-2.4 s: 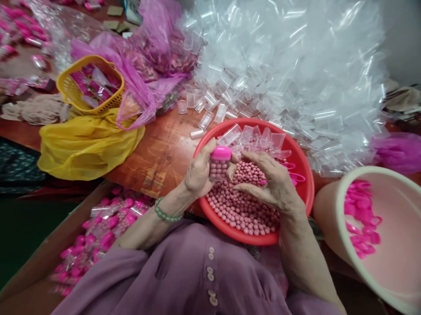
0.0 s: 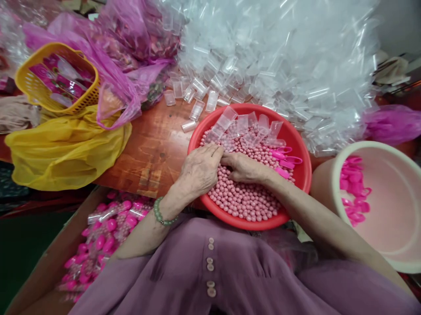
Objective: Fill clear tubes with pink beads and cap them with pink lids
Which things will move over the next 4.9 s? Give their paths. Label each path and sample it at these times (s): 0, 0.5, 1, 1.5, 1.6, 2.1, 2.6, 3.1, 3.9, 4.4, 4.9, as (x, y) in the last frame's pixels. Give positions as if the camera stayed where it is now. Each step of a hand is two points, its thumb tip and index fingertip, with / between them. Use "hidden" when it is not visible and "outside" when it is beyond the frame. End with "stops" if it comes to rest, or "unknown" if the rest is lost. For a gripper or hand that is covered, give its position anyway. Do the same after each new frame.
clear plastic tube: (228, 156) (229, 163) (236, 157) (234, 156) (236, 158) (245, 161) (238, 160) (232, 155) (236, 157) (235, 163) (233, 165)
pink plastic lid: hidden hidden hidden hidden hidden (284, 166) (294, 147) (246, 163) (254, 144) (241, 145) (244, 146)
left hand: (215, 161)/(224, 154) (229, 171)/(234, 146) (237, 166)/(239, 151) (237, 165)/(235, 159) (237, 165)/(236, 153) (253, 170)/(248, 162) (245, 176)/(245, 157) (250, 169)/(244, 153) (243, 173)/(249, 157) (241, 173)/(248, 163) (223, 176)/(246, 161)
right hand: (230, 172)/(217, 171) (229, 177)/(228, 171) (238, 172)/(234, 160) (241, 169)/(240, 153) (245, 172)/(241, 151) (280, 169)/(278, 161) (282, 152)/(282, 147) (252, 151)/(249, 147) (252, 147)/(248, 137) (242, 147)/(240, 143) (245, 147)/(242, 139)

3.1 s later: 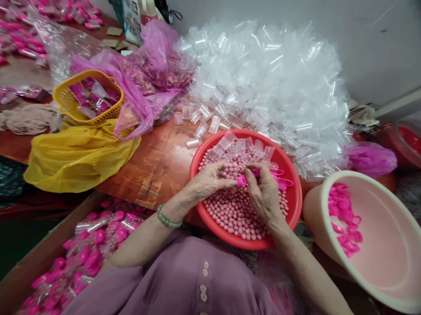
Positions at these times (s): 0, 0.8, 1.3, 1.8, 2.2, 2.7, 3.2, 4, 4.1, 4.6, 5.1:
pink plastic lid: (242, 180) (249, 164) (238, 164) (241, 165) (240, 166) (239, 167) (248, 152) (233, 160) (234, 161) (231, 165) (229, 161)
left hand: (245, 185)/(241, 171) (239, 189)/(244, 175) (238, 188)/(243, 180) (221, 190)/(242, 178) (232, 184)/(241, 177) (234, 178)/(239, 174) (229, 180)/(239, 171) (235, 175)/(241, 169) (236, 174)/(242, 170) (239, 174)/(237, 177) (235, 167)/(238, 170)
right hand: (247, 170)/(245, 167) (247, 167)/(244, 158) (239, 166)/(237, 163) (242, 166)/(239, 159) (240, 167)/(238, 161) (240, 167)/(235, 164) (248, 153)/(245, 148) (234, 162)/(233, 159) (235, 162)/(234, 159) (232, 169)/(231, 164) (221, 179)/(225, 151)

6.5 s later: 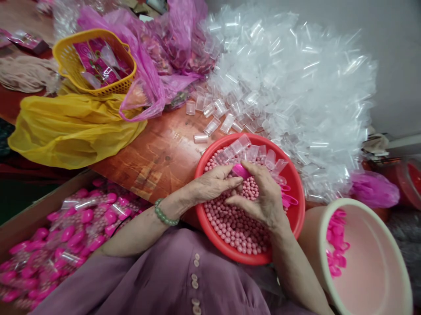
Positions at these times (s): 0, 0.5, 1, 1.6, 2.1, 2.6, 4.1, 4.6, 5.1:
clear plastic tube: (237, 182) (236, 183) (229, 183) (225, 181) (156, 204) hidden hidden hidden hidden
pink plastic lid: (240, 171) (237, 170) (235, 171) (229, 167) (160, 192) hidden hidden hidden hidden
clear plastic tube: hidden hidden hidden hidden hidden (238, 164) (236, 190) (243, 193) (254, 198)
left hand: (250, 179)/(244, 183) (248, 178)/(242, 188) (235, 156)/(244, 176) (228, 157)/(242, 169) (165, 176)/(184, 174) unknown
right hand: (227, 190)/(239, 161) (224, 187)/(237, 159) (217, 189)/(231, 158) (214, 187)/(226, 158) (266, 188)/(266, 173) (236, 171)/(238, 164) (240, 199)/(244, 201) (240, 196)/(244, 202) unknown

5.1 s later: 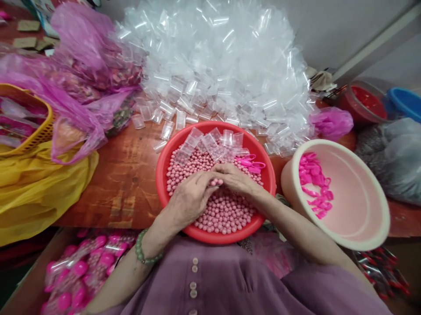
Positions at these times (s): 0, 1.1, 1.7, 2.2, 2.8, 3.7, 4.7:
clear plastic tube: (216, 182) (195, 175) (184, 168) (186, 168) (189, 170) (198, 175) (203, 169)
pink plastic lid: hidden (231, 159) (207, 172) (204, 173) (203, 170) (207, 159) (209, 156)
left hand: (216, 185)/(218, 178) (206, 183)/(204, 174) (198, 172)/(193, 168) (201, 171)/(196, 169) (195, 179)/(201, 167) (198, 185)/(208, 164) (206, 173)/(209, 168)

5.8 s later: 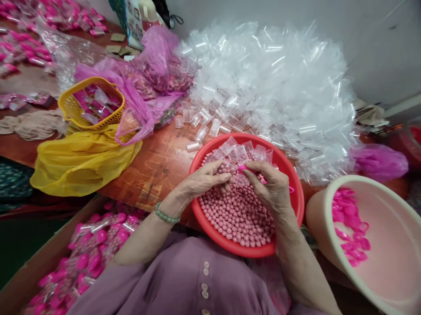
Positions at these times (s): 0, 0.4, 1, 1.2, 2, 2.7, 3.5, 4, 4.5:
clear plastic tube: (232, 176) (226, 170) (225, 171) (227, 169) (222, 170) (223, 173) (202, 177) hidden hidden
pink plastic lid: (242, 168) (237, 157) (234, 156) (235, 154) (225, 157) (223, 162) (202, 169) hidden hidden
left hand: (237, 173)/(234, 174) (223, 153)/(234, 173) (226, 157)/(232, 166) (229, 164)/(234, 163) (234, 177)/(235, 170) (231, 171)/(235, 169) (206, 158)/(209, 163) unknown
right hand: (244, 171)/(243, 168) (240, 157)/(242, 153) (236, 155)/(239, 151) (238, 154)/(240, 150) (228, 158)/(231, 155) (218, 178)/(221, 151) (207, 180)/(201, 163) (231, 186)/(226, 177) (242, 180)/(236, 178)

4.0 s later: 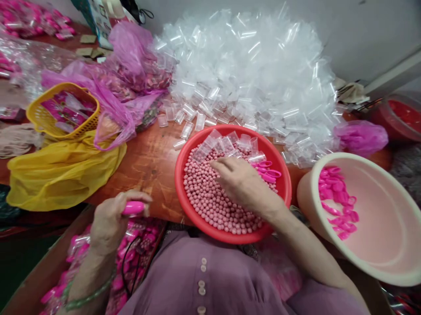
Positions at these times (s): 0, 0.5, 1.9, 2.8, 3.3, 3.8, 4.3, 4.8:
clear plastic tube: hidden (230, 165) (213, 176) (210, 172) (217, 172) (211, 166) (210, 166) (203, 165)
pink plastic lid: hidden hidden hidden hidden hidden hidden (250, 166) (224, 175)
right hand: (216, 178)/(211, 170) (229, 171)/(223, 170) (216, 185)/(204, 172) (235, 174)/(233, 165) (264, 171)/(259, 169) (262, 163)/(260, 158) (254, 173)/(256, 171) (231, 180)/(224, 172)

